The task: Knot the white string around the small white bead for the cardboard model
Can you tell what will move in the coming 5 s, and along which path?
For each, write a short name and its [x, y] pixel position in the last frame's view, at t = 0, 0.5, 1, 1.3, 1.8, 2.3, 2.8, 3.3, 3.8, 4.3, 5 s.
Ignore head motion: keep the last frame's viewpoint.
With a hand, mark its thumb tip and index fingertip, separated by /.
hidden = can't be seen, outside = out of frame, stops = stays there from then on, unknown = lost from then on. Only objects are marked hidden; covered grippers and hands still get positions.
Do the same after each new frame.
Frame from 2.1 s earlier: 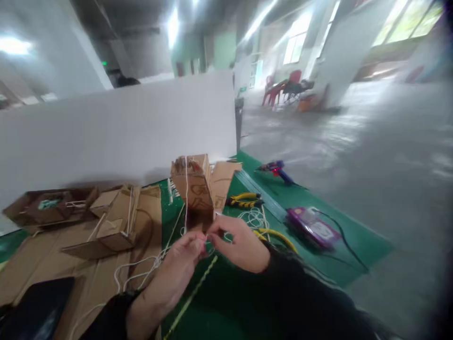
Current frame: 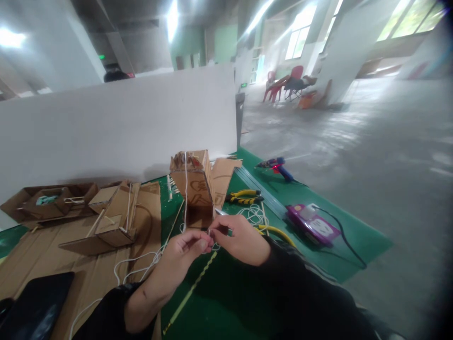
short white string: [210, 237] [194, 239] [189, 254] [189, 256] [194, 254] [201, 261] [200, 256] [198, 256] [191, 254] [196, 254] [198, 252]
small white bead: hidden hidden [185, 253] [183, 256] [192, 259] [203, 268] [203, 264] [200, 262] [189, 248] [193, 253] [196, 255]
left hand: [208, 240]/[212, 241] [192, 240]/[199, 235] [184, 252]/[184, 250] [183, 256]/[184, 252] [190, 257]/[191, 254] [202, 267]/[205, 266] [201, 260]/[204, 261] [202, 258]/[195, 250] [186, 247]/[187, 244] [190, 252]/[191, 250] [198, 252]/[198, 256]
right hand: [212, 231]/[211, 238] [200, 237]/[200, 244] [196, 252]/[197, 264] [195, 252]/[197, 266] [197, 248]/[200, 260] [200, 253]/[200, 263] [198, 248]/[197, 255] [200, 247]/[200, 254] [196, 258]/[199, 268] [199, 251]/[202, 259] [203, 249]/[203, 256]

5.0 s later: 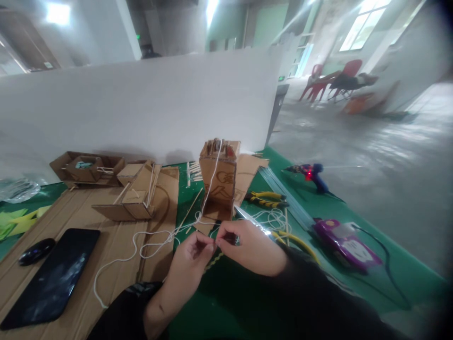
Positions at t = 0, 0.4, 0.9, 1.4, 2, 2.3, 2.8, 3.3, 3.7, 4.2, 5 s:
small white bead: [213, 245] [208, 236] [208, 237] [217, 247] [210, 241] [214, 248] [215, 246] [213, 241] [209, 238] [207, 234] [212, 246]
left hand: [215, 243]/[214, 246] [208, 235]/[207, 235] [208, 235]/[210, 235] [219, 245]/[217, 247] [208, 238]/[211, 236] [213, 245]/[214, 248] [218, 246]/[214, 248] [214, 242]/[215, 236] [208, 239]/[209, 235] [206, 236]/[208, 230] [210, 248]/[215, 248]
right hand: [220, 240]/[220, 247] [214, 239]/[212, 248] [214, 239]/[211, 247] [225, 237]/[224, 244] [212, 245]/[210, 259] [218, 238]/[217, 247] [220, 238]/[221, 246] [220, 237]/[221, 245] [220, 238]/[222, 246] [218, 245]/[218, 254] [220, 247]/[217, 254]

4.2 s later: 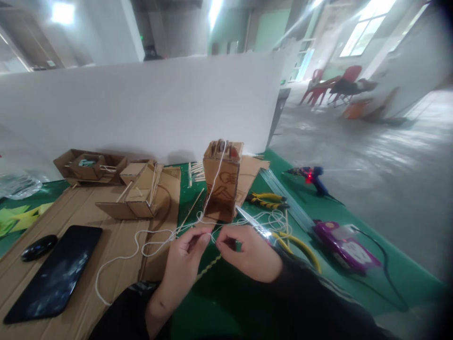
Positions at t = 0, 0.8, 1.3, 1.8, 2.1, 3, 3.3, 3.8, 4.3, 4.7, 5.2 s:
small white bead: [210, 233] [215, 245] [218, 248] [212, 239] [211, 237] [214, 246] [217, 250] [214, 244] [213, 244] [209, 241] [215, 242]
left hand: [209, 235]/[211, 230] [212, 247]/[218, 247] [217, 247]/[213, 244] [209, 240]/[213, 235] [209, 240]/[212, 234] [211, 248]/[214, 250] [213, 253]/[215, 255] [208, 248]/[211, 248] [208, 247]/[210, 248] [205, 244]/[205, 242] [210, 246]/[217, 244]
right hand: [220, 244]/[221, 253] [223, 246]/[220, 253] [219, 239]/[217, 241] [216, 245]/[216, 253] [217, 244]/[217, 251] [222, 242]/[218, 249] [220, 237]/[220, 245] [219, 241]/[216, 247] [216, 247]/[216, 257] [217, 246]/[215, 252] [224, 241]/[223, 247]

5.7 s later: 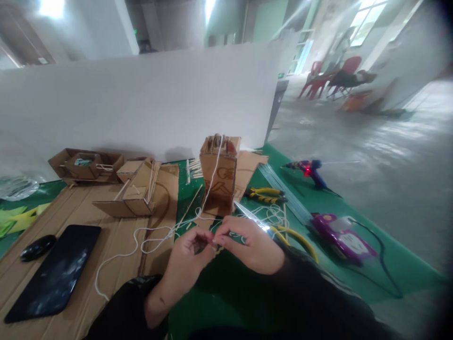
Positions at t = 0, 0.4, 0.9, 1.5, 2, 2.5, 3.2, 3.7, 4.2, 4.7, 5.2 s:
short white string: [214, 242] [216, 243] [213, 237] [213, 243] [216, 232] [216, 238] [220, 237] [219, 233] [213, 245] [211, 244] [210, 236]
small white bead: [213, 244] [217, 247] [210, 235] [211, 242] [210, 237] [218, 248] [213, 252] [211, 237] [211, 239] [210, 238] [209, 236]
left hand: [216, 243]/[213, 241] [217, 246]/[207, 239] [206, 238]/[210, 234] [208, 242]/[214, 240] [211, 238]/[209, 237] [220, 250]/[215, 237] [214, 252]/[215, 249] [214, 237]/[211, 237] [212, 240]/[215, 236] [218, 244]/[225, 243] [211, 236]/[201, 225]
right hand: [218, 236]/[216, 242] [216, 236]/[214, 242] [217, 237]/[215, 243] [220, 245]/[218, 251] [224, 231]/[223, 238] [221, 230]/[218, 237] [225, 224]/[227, 233] [226, 227]/[227, 236] [221, 250]/[218, 258] [216, 242]/[209, 246] [215, 235]/[208, 238]

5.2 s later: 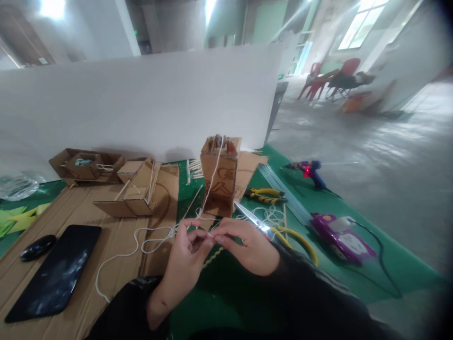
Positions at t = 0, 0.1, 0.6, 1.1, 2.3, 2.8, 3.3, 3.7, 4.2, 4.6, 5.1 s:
short white string: [211, 236] [212, 237] [214, 236] [217, 241] [214, 242] [216, 232] [213, 239] [216, 230] [214, 232] [212, 238] [207, 245]
small white bead: [210, 236] [211, 237] [215, 240] [218, 244] [213, 241] [208, 237] [206, 230] [207, 233] [202, 233] [201, 234] [200, 228]
left hand: [212, 236]/[201, 225] [213, 237]/[200, 225] [214, 242]/[212, 238] [215, 247]/[222, 241] [211, 242]/[215, 241] [209, 238]/[211, 235] [206, 232]/[207, 229] [206, 233]/[208, 232] [205, 235]/[205, 234] [202, 234]/[201, 233] [201, 229]/[200, 229]
right hand: [216, 235]/[209, 238] [216, 234]/[209, 239] [219, 233]/[213, 236] [218, 232]/[211, 236] [221, 241]/[216, 246] [226, 229]/[224, 236] [225, 246]/[220, 253] [228, 228]/[226, 235] [228, 231]/[226, 238] [227, 237]/[222, 243] [221, 251]/[212, 251]

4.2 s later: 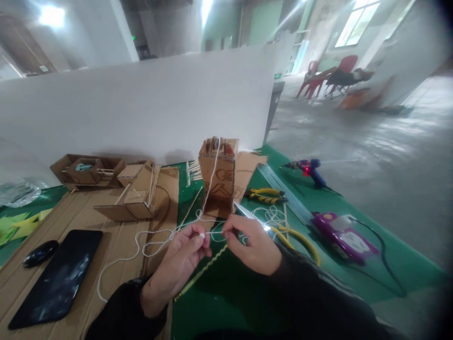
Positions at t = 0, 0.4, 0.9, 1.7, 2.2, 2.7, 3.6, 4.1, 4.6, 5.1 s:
short white string: [214, 233] [212, 240] [207, 246] [211, 238] [211, 243] [215, 239] [215, 239] [216, 244] [215, 251] [214, 252]
small white bead: [202, 235] [200, 236] [199, 230] [210, 238] [210, 236] [209, 236] [213, 239] [211, 236] [213, 242] [215, 244]
left hand: [205, 237]/[204, 236] [201, 236]/[200, 235] [201, 231]/[200, 231] [210, 240]/[206, 235] [207, 240]/[214, 231] [205, 239]/[209, 237] [210, 246]/[217, 239] [207, 241]/[211, 236] [213, 238]/[214, 240] [211, 241]/[218, 240]
right hand: [228, 232]/[225, 240] [227, 239]/[221, 245] [221, 253]/[212, 253] [212, 237]/[211, 238] [211, 233]/[204, 236] [214, 227]/[214, 232] [212, 237]/[215, 245] [215, 231]/[214, 235] [217, 238]/[207, 239] [214, 245]/[213, 242]

